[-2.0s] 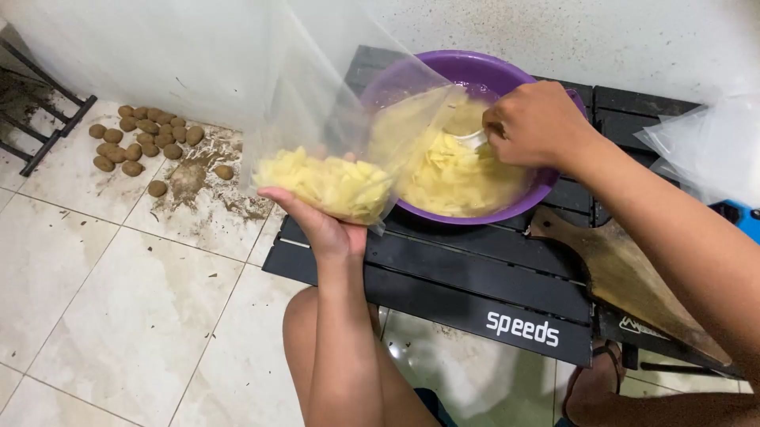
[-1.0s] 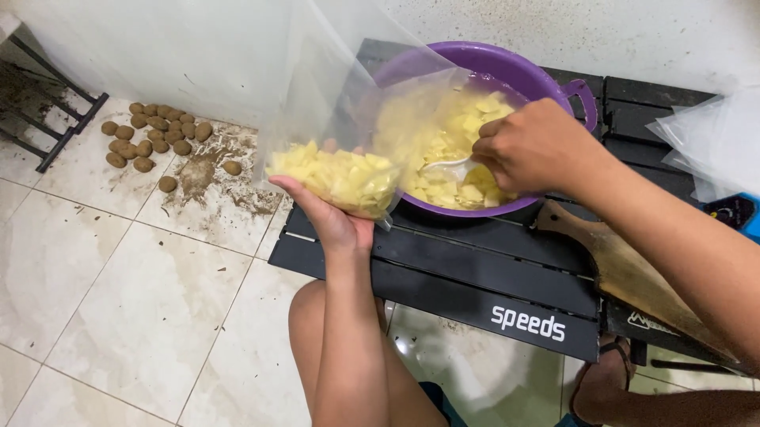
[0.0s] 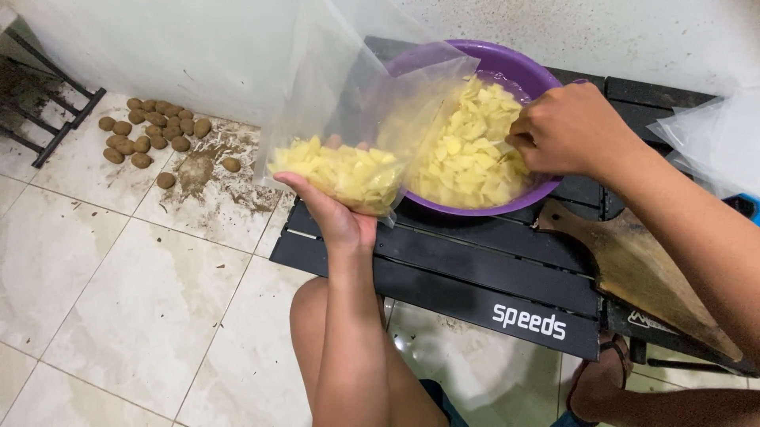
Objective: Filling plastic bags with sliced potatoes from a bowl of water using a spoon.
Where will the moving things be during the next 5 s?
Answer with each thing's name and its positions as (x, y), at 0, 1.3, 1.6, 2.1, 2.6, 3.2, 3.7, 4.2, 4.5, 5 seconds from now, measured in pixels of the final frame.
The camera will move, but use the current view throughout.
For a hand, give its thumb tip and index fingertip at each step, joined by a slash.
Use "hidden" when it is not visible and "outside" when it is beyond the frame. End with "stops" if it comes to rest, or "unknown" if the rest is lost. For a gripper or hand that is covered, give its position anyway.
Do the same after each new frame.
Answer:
clear plastic bag of potato slices: (353, 116) (353, 117) (358, 118) (359, 119) (362, 119) (366, 119) (367, 123) (364, 122) stops
white plastic spoon: hidden (519, 139) (524, 150) (512, 151) (509, 142) (478, 151) (500, 139) (503, 127) (492, 150) (492, 170)
left hand: (278, 182)/(310, 133) (345, 157)/(301, 139) (318, 163)/(300, 137) (319, 159)/(314, 136) (319, 158)/(338, 143) (324, 157)/(324, 139) (325, 158)/(339, 146) (322, 158)/(337, 143) (313, 165)/(321, 141) (291, 171)/(332, 136)
right hand: (532, 139)/(550, 152) (568, 125)/(566, 128) (565, 139)/(567, 136) (551, 138)/(549, 140) (544, 131)/(542, 130) (501, 140)/(497, 137) (536, 127)/(528, 128) (545, 114)/(537, 113) (526, 140)/(521, 139) (524, 160)/(516, 162)

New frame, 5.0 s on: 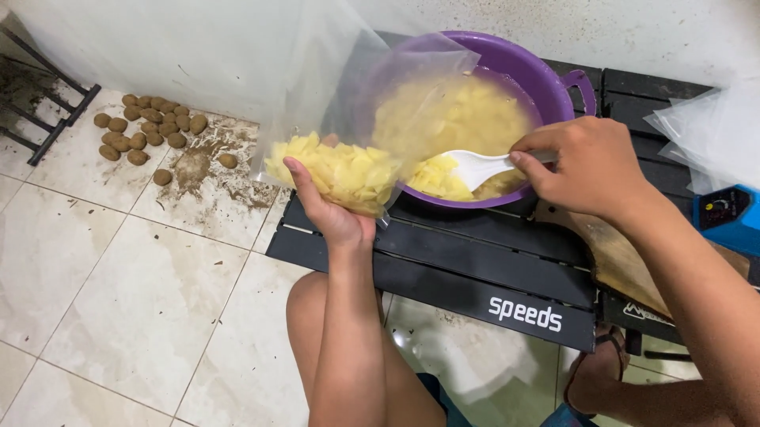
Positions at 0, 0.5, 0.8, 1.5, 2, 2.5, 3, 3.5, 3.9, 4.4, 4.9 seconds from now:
clear plastic bag of potato slices: (355, 119) (357, 119) (358, 118) (363, 122) (366, 121) (367, 120) (368, 119) (374, 115) (384, 115) (449, 162) (623, 324)
white plastic spoon: (489, 165) (505, 153) (500, 145) (481, 165) (488, 156) (502, 146) (492, 174) (494, 174) (505, 173) (604, 134) outside
left hand: (285, 166)/(327, 131) (289, 164)/(320, 132) (292, 163)/(319, 132) (295, 161)/(322, 133) (297, 161)/(321, 133) (296, 161)/(321, 132) (296, 162)/(322, 134) (301, 158)/(329, 128) (294, 163)/(286, 133) (356, 169)/(334, 162) (516, 249)/(531, 247)
right hand: (521, 154)/(514, 156) (544, 142)/(546, 145) (541, 134)/(539, 133) (509, 153)/(506, 157) (526, 144)/(523, 147) (545, 134)/(542, 138) (528, 154)/(528, 164) (527, 156)/(529, 166) (540, 156)/(540, 165) (652, 155)/(639, 142) outside

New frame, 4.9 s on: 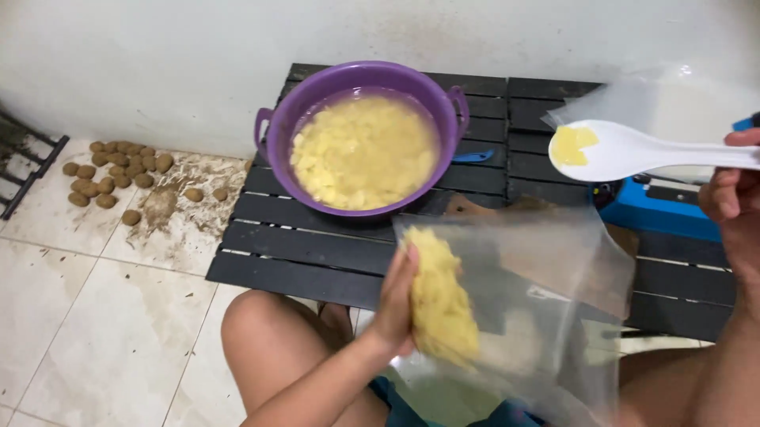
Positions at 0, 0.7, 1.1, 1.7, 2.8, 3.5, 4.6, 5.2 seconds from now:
clear plastic bag of potato slices: (508, 302) (508, 292) (502, 282) (512, 294) (505, 286) (509, 287) (515, 297) (515, 297)
white plastic spoon: (647, 153) (643, 234) (668, 245) (569, 250) (561, 247) (525, 245) (543, 257) (536, 253)
left hand: (411, 247)/(435, 244) (411, 252)/(463, 255) (407, 250)/(460, 251) (415, 253)/(468, 255) (410, 250)/(463, 251) stops
right hand: (759, 156)/(719, 141) outside/(738, 212) outside/(753, 213) (587, 208)/(586, 241) (600, 204)/(595, 246) (550, 233)/(553, 245) (588, 237)/(580, 244) (571, 250)/(572, 245)

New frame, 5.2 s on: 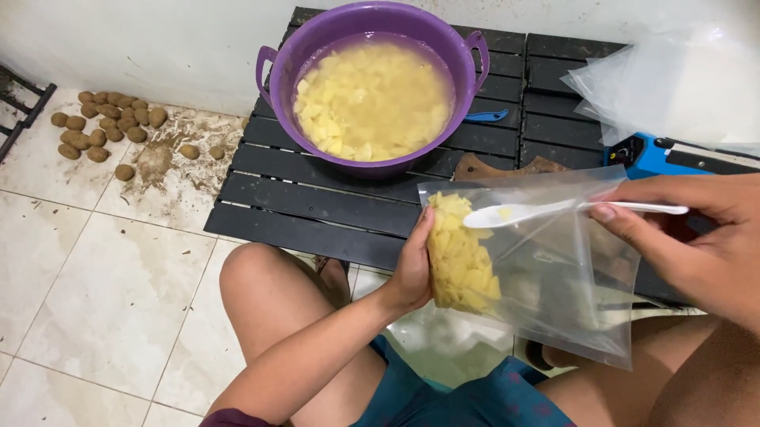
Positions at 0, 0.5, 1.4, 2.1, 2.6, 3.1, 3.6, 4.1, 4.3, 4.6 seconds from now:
clear plastic bag of potato slices: (522, 259) (520, 246) (518, 244) (508, 232) (510, 230) (502, 228) (502, 227) (504, 227) (503, 227) (504, 235)
white plastic spoon: (553, 209) (578, 218) (551, 209) (537, 212) (540, 210) (560, 205) (577, 202) (555, 198) (566, 196) (512, 201)
left hand: (431, 208)/(467, 207) (427, 208)/(458, 198) (433, 211)/(449, 195) (426, 209)/(463, 202) (428, 210)/(465, 204) (424, 207)/(448, 203) (426, 206)/(441, 198) (422, 207)/(448, 204) (405, 203)/(453, 208) (408, 218)/(449, 200)
right hand: (593, 206)/(593, 201) (611, 215)/(626, 206) (589, 207)/(587, 194) (573, 218)/(567, 198) (590, 209)/(582, 192) (621, 206)/(607, 193) (669, 195)/(643, 173) (616, 195)/(598, 176) (641, 184)/(621, 174) (559, 205)/(548, 198)

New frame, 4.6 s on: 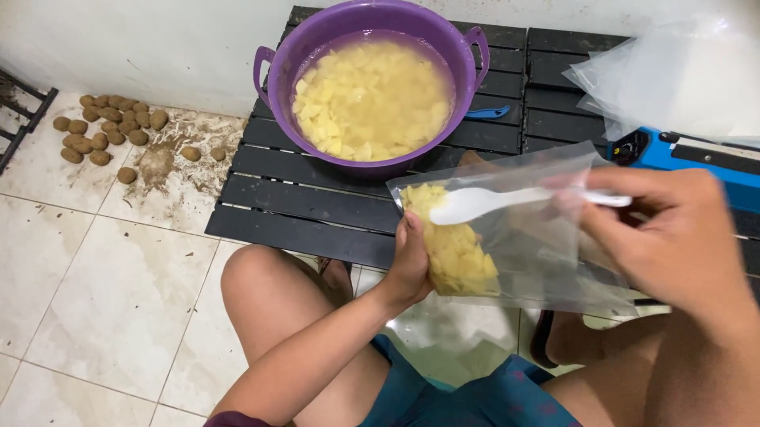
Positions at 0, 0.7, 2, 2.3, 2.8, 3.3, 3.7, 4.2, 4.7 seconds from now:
clear plastic bag of potato slices: (506, 232) (506, 229) (233, 92) (260, 88) (253, 88) (243, 91) stops
white plastic spoon: (513, 198) (542, 206) (439, 38) (413, 47) (403, 73) (411, 99) (423, 92) (415, 84) (427, 82)
left hand: (408, 217)/(450, 198) (402, 206)/(448, 190) (154, 160)/(201, 113) (177, 147)/(216, 106) (178, 148)/(227, 98) (169, 150)/(215, 100) stops
right hand: (561, 202)/(550, 195) (587, 210)/(579, 201) (477, 39)/(457, 38) (417, 57)/(443, 42) (417, 75)/(422, 77) (426, 90)/(411, 94) (447, 71)/(436, 84) (456, 74)/(454, 68) (466, 54)/(453, 51)

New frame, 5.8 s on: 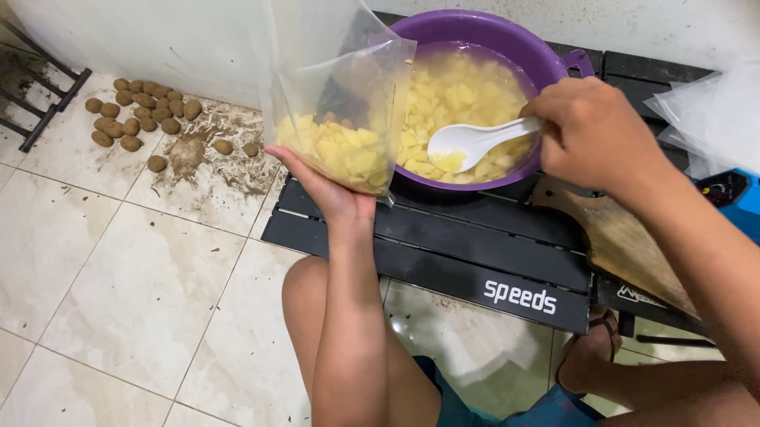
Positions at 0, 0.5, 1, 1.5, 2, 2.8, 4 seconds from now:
clear plastic bag of potato slices: (335, 98) (336, 97) (338, 100) (340, 100) (348, 102) stops
white plastic spoon: (487, 138) (464, 144) (490, 140) (501, 142) (514, 140) (502, 170) (499, 153)
left hand: (268, 154)/(301, 108) (263, 146)/(304, 113) (270, 153)/(299, 113) (271, 155)/(304, 112) (279, 158)/(334, 122) (277, 161)/(315, 111) (279, 158)/(320, 109)
right hand: (554, 128)/(524, 119) (515, 147)/(498, 146) (552, 125)/(529, 131) (540, 131)/(538, 130) (559, 131)/(551, 137) (547, 162)/(550, 167) (542, 141)/(535, 147)

